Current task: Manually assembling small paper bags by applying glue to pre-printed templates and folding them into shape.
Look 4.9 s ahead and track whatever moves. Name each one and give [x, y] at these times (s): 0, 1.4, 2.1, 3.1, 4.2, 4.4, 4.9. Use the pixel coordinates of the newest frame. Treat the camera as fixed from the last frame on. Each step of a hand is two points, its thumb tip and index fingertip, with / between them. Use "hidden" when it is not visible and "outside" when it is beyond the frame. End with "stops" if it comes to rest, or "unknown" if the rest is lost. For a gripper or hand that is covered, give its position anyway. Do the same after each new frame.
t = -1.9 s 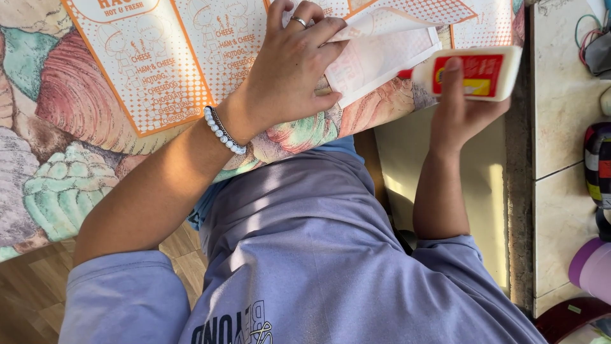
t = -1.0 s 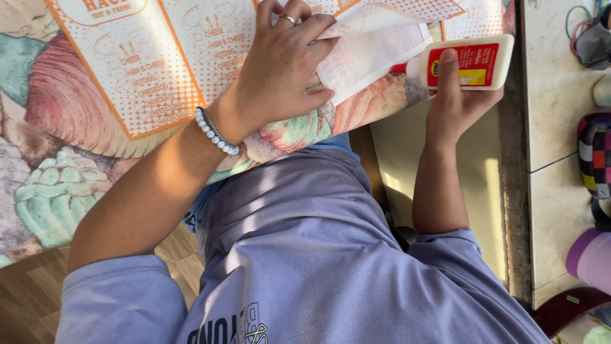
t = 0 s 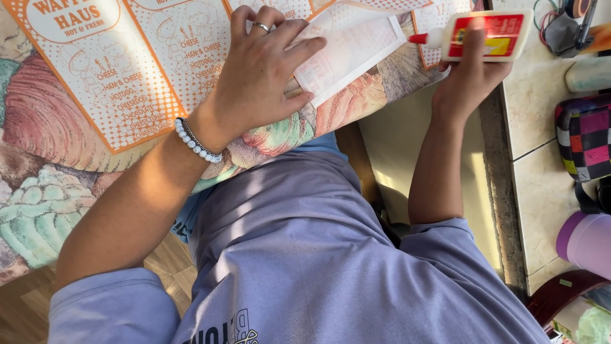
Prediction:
white glue bottle with red cap: [479, 37] [543, 95] stops
orange and white Waffle Haus paper bag: [349, 46] [464, 139] [197, 302] outside [241, 262] [253, 249] [268, 269]
left hand: [312, 97]/[320, 45] [347, 49]/[335, 44] [232, 126]/[228, 117] [164, 185]/[159, 174] [200, 123]/[184, 113] [206, 127]/[195, 115] [224, 135]/[218, 127]
right hand: [479, 27]/[480, 32] [432, 69]/outside [313, 97]/[365, 34] [302, 166]/[322, 79] [351, 63]/[393, 5] [357, 60]/outside [373, 66]/[419, 24]

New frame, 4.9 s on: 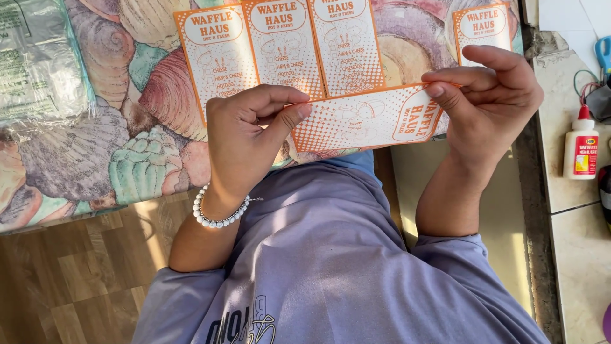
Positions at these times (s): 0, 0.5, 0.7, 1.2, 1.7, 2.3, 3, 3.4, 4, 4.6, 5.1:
white glue bottle with red cap: [581, 149] [581, 149] [581, 149] [581, 149] [581, 149] [581, 149] [581, 149] [581, 149] [581, 149] [585, 145] outside
orange and white Waffle Haus paper bag: [368, 118] [372, 119] [378, 119] [377, 129] [387, 128] [454, 98] [493, 55] stops
orange and white Waffle Haus paper bag: [347, 43] [347, 43] [347, 43] [347, 43] [347, 43] [347, 43] [354, 36] [382, 66] [411, 37] stops
left hand: [308, 105]/[305, 99] [312, 105]/[308, 99] [317, 98]/[316, 89] [357, 160]/[362, 120] [356, 159]/[363, 121] [364, 122]/[362, 99] [355, 88]/[372, 75] [363, 92]/[370, 71] [350, 75]/[368, 49] [349, 77]/[365, 51] [349, 84]/[359, 53]
right hand: [427, 81]/[469, 52] [431, 80]/[469, 70] [423, 79]/[434, 79] [372, 127]/[368, 101] [451, 105]/[436, 91] [456, 114]/[477, 88] [452, 71]/[461, 52] [397, 88]/[412, 52] [456, 50]/[484, 3] [566, 159]/[598, 148] [602, 153]/outside

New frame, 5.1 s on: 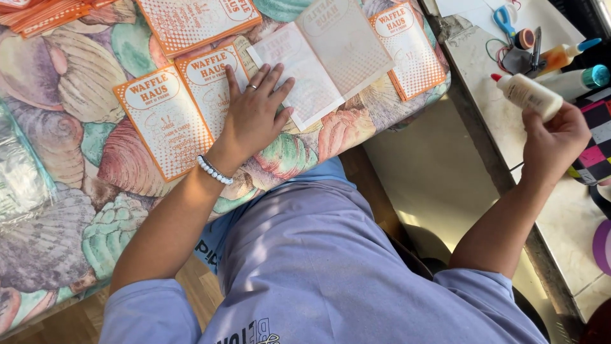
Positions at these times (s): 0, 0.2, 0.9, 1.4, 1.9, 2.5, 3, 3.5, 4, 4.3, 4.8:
white glue bottle with red cap: [531, 97] [551, 92] [349, 100] [333, 104] [351, 90] [349, 97] [360, 87] [368, 84] [364, 87] [356, 95] [389, 75]
orange and white Waffle Haus paper bag: [323, 59] [321, 60] [314, 63] [312, 63] [312, 64] [313, 66] [315, 67] [319, 68] stops
left hand: [292, 110]/[292, 81] [292, 109]/[292, 80] [295, 117]/[286, 81] [298, 124]/[285, 81] stops
right hand: [530, 108]/[541, 105] [571, 95]/[570, 84] [341, 100]/[353, 99] [315, 109]/[327, 109] [338, 90]/[345, 94] [335, 94]/[344, 97] [347, 85]/[354, 92] [356, 82]/[364, 81] [354, 85]/[363, 83] [344, 93]/[353, 97] [380, 72]/[385, 76]

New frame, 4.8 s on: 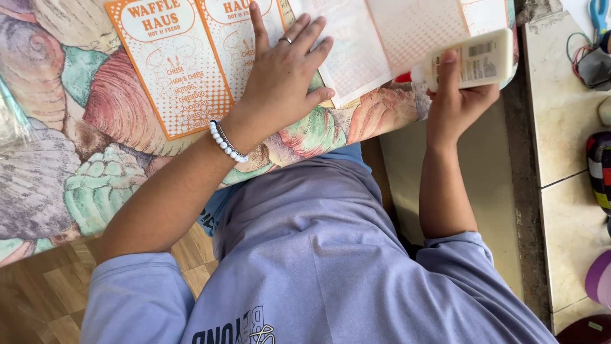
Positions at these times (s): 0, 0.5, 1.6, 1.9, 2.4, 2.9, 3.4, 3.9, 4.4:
white glue bottle with red cap: [465, 62] [449, 57] [493, 62] [414, 69] [391, 72] [407, 66] [411, 65] [428, 60] [431, 58]
orange and white Waffle Haus paper bag: [380, 36] [372, 29] [357, 25] [358, 41] [358, 38] [362, 40] [362, 39] [362, 39] [358, 31]
left hand: [334, 93]/[330, 42] [333, 90]/[331, 46] [355, 70]/[355, 40] [334, 78]/[347, 52] [328, 88]/[344, 55] stops
right hand: [451, 53]/[453, 59] [435, 49]/[438, 61] [477, 54]/[483, 53] [395, 65]/[403, 64] [370, 66]/[376, 65] [383, 61]/[389, 72] [392, 58]/[398, 67] [406, 53]/[413, 60] [415, 48]/[421, 54]

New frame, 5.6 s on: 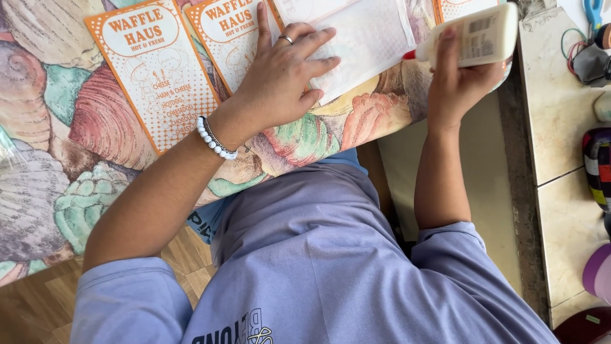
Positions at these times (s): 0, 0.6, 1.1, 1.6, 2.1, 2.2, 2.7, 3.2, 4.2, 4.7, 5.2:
white glue bottle with red cap: [470, 39] [516, 34] [598, 119] [567, 122] [561, 117] stops
orange and white Waffle Haus paper bag: [351, 33] [346, 19] [368, 2] [392, 59] [390, 59] [392, 58] [362, 122] [324, 141] [311, 194] [319, 148] [358, 140]
left hand: [321, 94]/[338, 63] [319, 94]/[334, 62] outside outside/[345, 3] [361, 55]/[374, 3] [359, 51]/outside [332, 141]/[324, 128] [285, 138]/[282, 124] [299, 171]/[291, 168] [251, 175]/[242, 137] [318, 129]/[305, 135]
right hand: [450, 28]/[452, 41] [521, 23]/[504, 26] [606, 114]/outside [584, 117]/[594, 131] outside outside [385, 107]/[507, 19] [363, 109]/[482, 32] [323, 172]/[327, 155] [358, 143]/[386, 93] [424, 138]/[468, 83]

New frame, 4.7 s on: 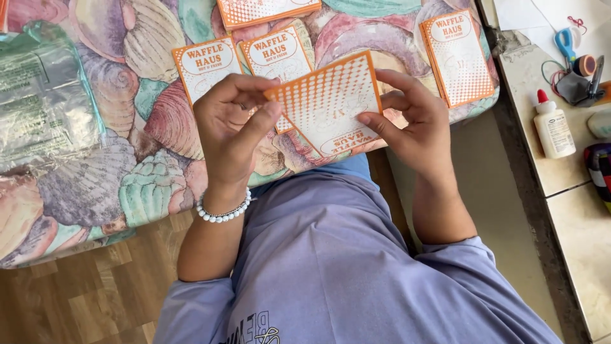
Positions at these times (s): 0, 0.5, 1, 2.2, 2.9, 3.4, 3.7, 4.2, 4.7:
orange and white Waffle Haus paper bag: [329, 108] [360, 109] [355, 110] [388, 111] [385, 137] [384, 135] [386, 135] [405, 118] [460, 57]
left hand: [280, 104]/[275, 83] [328, 90]/[319, 97] [305, 88]/[297, 86] [327, 92]/[324, 92] [358, 149]/[365, 125] [362, 169]/[363, 130] [354, 169]/[357, 129] [367, 173]/[370, 137] [300, 119]/[299, 110]
right hand: [361, 117]/[380, 74] [412, 109]/[441, 64] [412, 95]/[456, 52] [452, 85]/[478, 68] [408, 102]/[407, 91] [392, 126]/[387, 101] [420, 110]/[417, 94] [421, 136]/[461, 106] [494, 53]/[505, 22]

